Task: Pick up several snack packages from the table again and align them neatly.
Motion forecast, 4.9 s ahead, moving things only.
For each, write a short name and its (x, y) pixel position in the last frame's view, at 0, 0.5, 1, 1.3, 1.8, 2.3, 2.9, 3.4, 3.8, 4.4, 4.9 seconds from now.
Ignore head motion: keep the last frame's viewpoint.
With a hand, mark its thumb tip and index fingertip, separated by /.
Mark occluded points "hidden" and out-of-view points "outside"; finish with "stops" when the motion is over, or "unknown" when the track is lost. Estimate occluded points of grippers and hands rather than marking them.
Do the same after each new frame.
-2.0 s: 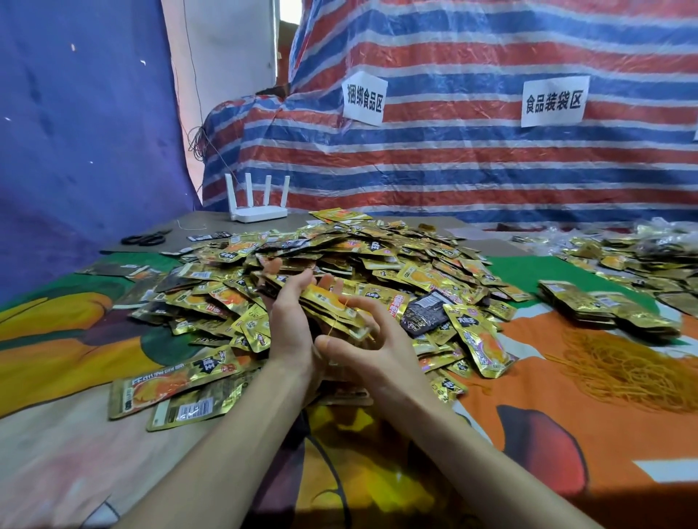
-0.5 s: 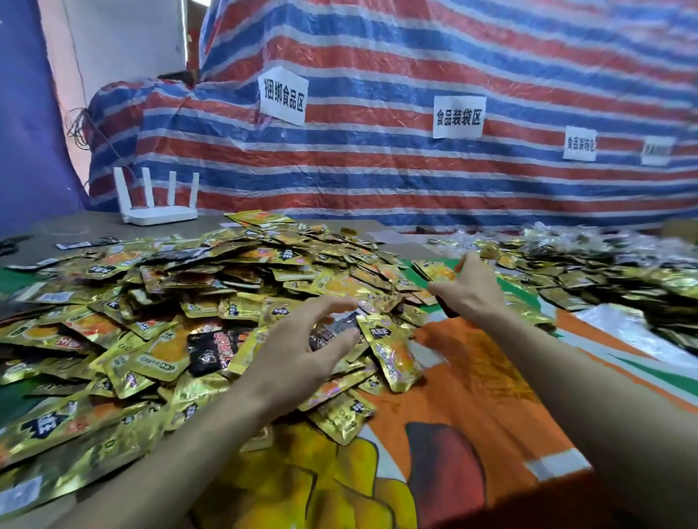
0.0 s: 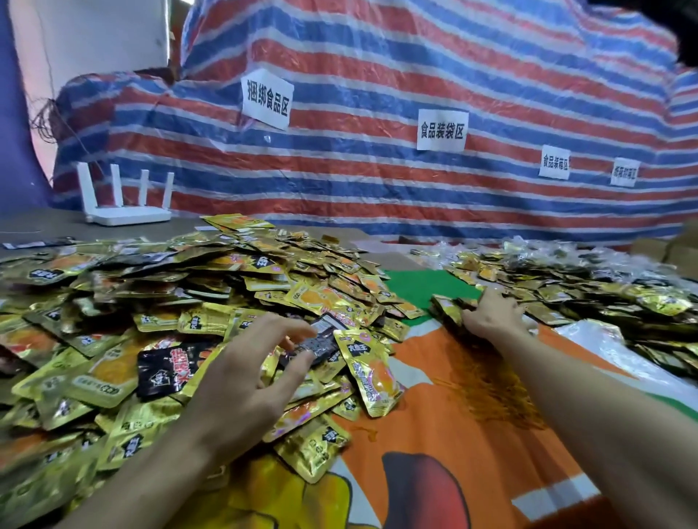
stack of gold and black snack packets: hidden (280, 350) (277, 356) (273, 346) (265, 338) (248, 332) (231, 326) (232, 309) (230, 311) (164, 293) (175, 324)
left hand: (310, 357)/(321, 333) (277, 393)/(268, 339) (280, 433)/(269, 331) (252, 392)/(260, 334) (230, 361)/(236, 345) (201, 387)/(214, 343) (202, 317)/(183, 296) (190, 297)/(199, 292) (187, 302)/(170, 292) (144, 273)/(150, 260) (156, 302)/(187, 299)
right hand: (464, 314)/(490, 302) (314, 354)/(351, 333) (276, 328)/(321, 341) (271, 334)/(303, 330) (270, 326)/(279, 327) (265, 357)/(271, 332) (242, 347)/(254, 313) (276, 302)/(286, 288) (269, 307)/(277, 291) (308, 306)/(314, 283) (287, 297)/(287, 274)

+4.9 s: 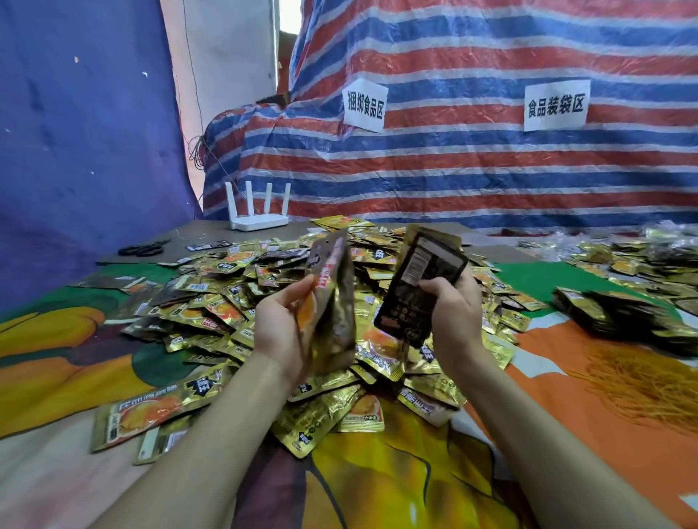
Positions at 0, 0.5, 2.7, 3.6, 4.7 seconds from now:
stack of gold and black snack packets: (333, 300) (382, 305) (367, 339) (355, 332) (364, 343)
yellow rubber band: hidden hidden hidden (391, 299) (397, 320)
left hand: (322, 282)/(341, 280) (391, 326)/(363, 271) (409, 338)/(394, 318) (380, 326)/(387, 312) (391, 338)/(405, 331)
right hand: (418, 281)/(418, 260) (412, 301)/(396, 300) (598, 371)/(595, 370) (393, 305)/(391, 312) (404, 310)/(404, 310)

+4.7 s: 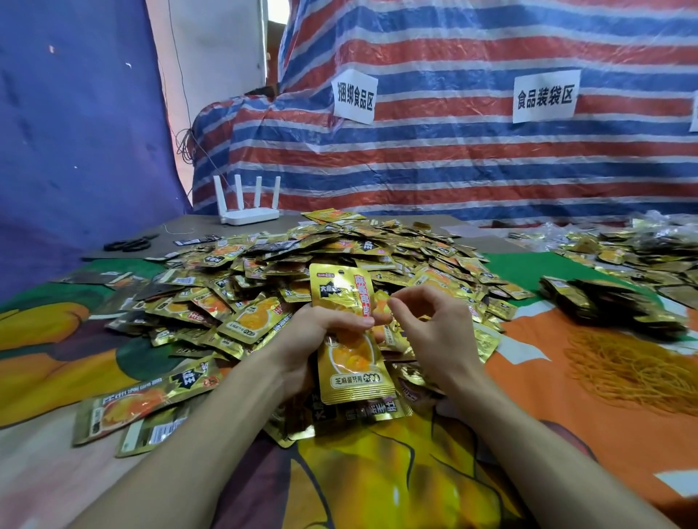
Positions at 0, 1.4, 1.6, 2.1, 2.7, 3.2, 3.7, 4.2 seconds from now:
stack of gold and black snack packets: (349, 333) (299, 300) (301, 285) (300, 279) (315, 298) (367, 307) (553, 264) hidden
yellow rubber band: (383, 310) (397, 292) (347, 311) (310, 282) (321, 299) hidden hidden hidden
left hand: (376, 327)/(390, 320) (329, 282)/(333, 284) (327, 264)/(332, 271) (312, 253)/(336, 259) (338, 278)/(351, 266) (378, 294)/(388, 292) (423, 310)/(428, 293) (403, 308)/(406, 291)
right hand: (390, 299)/(390, 300) (375, 302)/(386, 266) (330, 329)/(337, 278) (306, 326)/(327, 257) (342, 301)/(344, 283) (370, 320)/(366, 318) (554, 272)/(578, 262) (504, 275)/(528, 271)

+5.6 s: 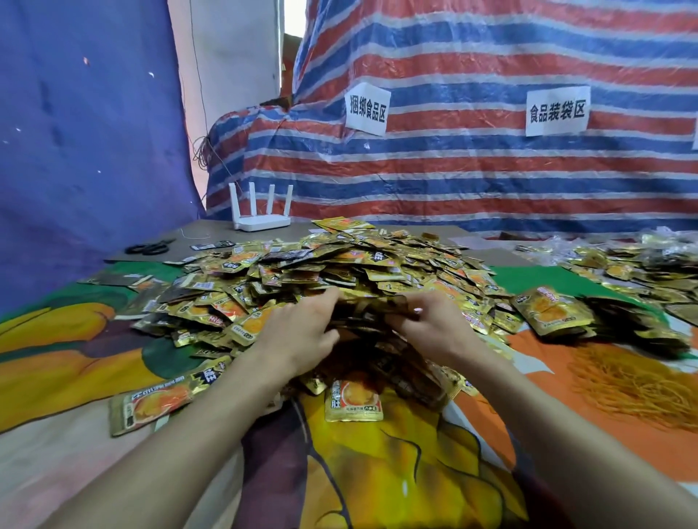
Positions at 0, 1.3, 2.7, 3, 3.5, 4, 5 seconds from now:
stack of gold snack packets: (368, 313) (317, 276) (365, 304) (364, 314) (362, 323) (361, 328) (309, 308)
left hand: (333, 323)/(344, 292) (312, 268)/(311, 259) (364, 334)/(368, 304) (374, 356)/(361, 304) (382, 350)/(366, 302) (380, 341)/(365, 301) (333, 290)/(329, 293)
right hand: (385, 313)/(379, 319) (395, 290)/(397, 292) (360, 339)/(357, 287) (368, 335)/(361, 285) (366, 300)/(342, 287) (375, 299)/(388, 292) (320, 369)/(324, 289)

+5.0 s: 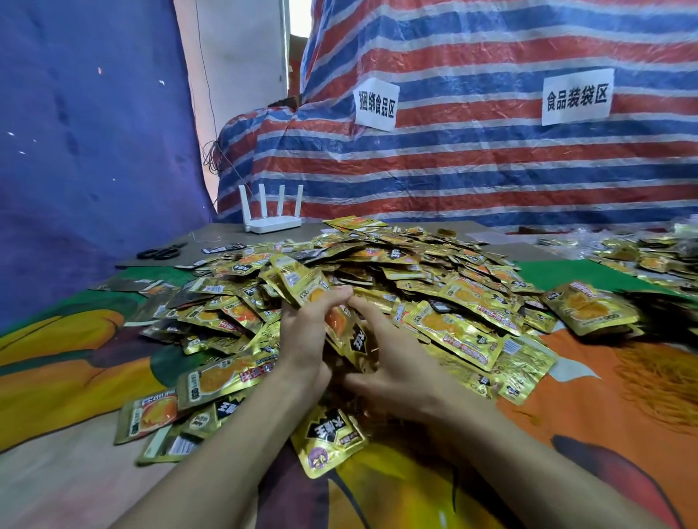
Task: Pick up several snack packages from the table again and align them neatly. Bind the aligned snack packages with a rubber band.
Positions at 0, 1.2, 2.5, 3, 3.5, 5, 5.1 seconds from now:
stack of gold snack packets: (325, 311) (364, 329) (364, 337) (339, 328) (344, 333) (339, 351) (341, 352)
yellow rubber band: hidden hidden (577, 333) (365, 303) (374, 318) (386, 329) (388, 334)
left hand: (350, 291)/(346, 294) (382, 340)/(384, 263) (383, 343)/(391, 271) (357, 325)/(370, 299) (363, 336)/(370, 287) (359, 344)/(372, 332) (360, 343)/(378, 318)
right hand: (339, 377)/(341, 290) (393, 342)/(386, 317) (584, 336)/(571, 332) (369, 299)/(380, 289) (381, 308)/(382, 290) (386, 322)/(382, 320) (385, 322)/(381, 319)

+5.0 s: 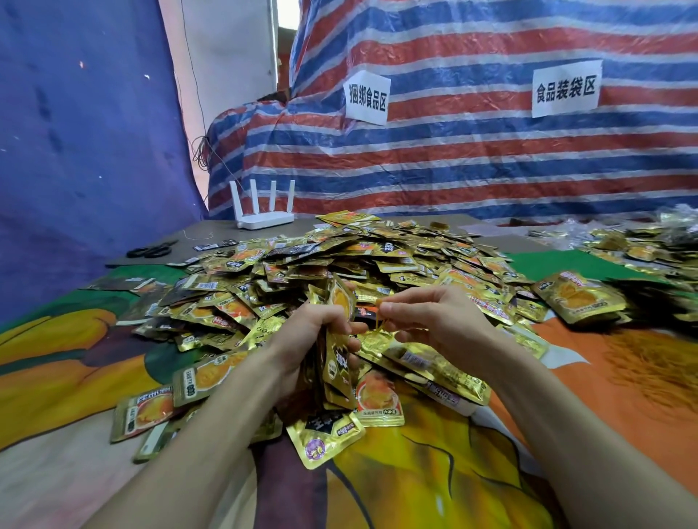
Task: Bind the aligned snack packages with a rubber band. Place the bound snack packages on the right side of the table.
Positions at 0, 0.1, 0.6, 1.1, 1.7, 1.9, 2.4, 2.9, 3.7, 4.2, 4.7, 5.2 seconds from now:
stack of gold snack packets: (335, 344) (337, 345) (333, 337) (339, 329) (320, 314) (318, 314) (305, 302) (319, 297) (326, 294) (437, 259) (605, 266) (613, 283)
yellow rubber band: (381, 321) (383, 326) (375, 316) (386, 299) (381, 301) (387, 292) (354, 302) (328, 304) hidden hidden hidden hidden
left hand: (354, 336)/(367, 324) (356, 336)/(373, 310) (348, 325)/(374, 294) (351, 325)/(374, 288) (326, 299)/(341, 271) (320, 297)/(340, 259) (322, 282)/(301, 239) (311, 255)/(337, 272) (344, 265)/(331, 271) (404, 309)/(384, 278) (407, 318)/(409, 291) (360, 326)/(375, 315)
right hand: (380, 314)/(376, 312) (380, 314)/(375, 312) (381, 305)/(378, 310) (385, 287)/(382, 295) (391, 294)/(392, 303) (411, 284)/(403, 273) (341, 322)/(349, 272) (308, 344)/(320, 276) (343, 302)/(335, 304) (436, 291)/(451, 270) (597, 272)/(625, 265) (476, 283)/(486, 288)

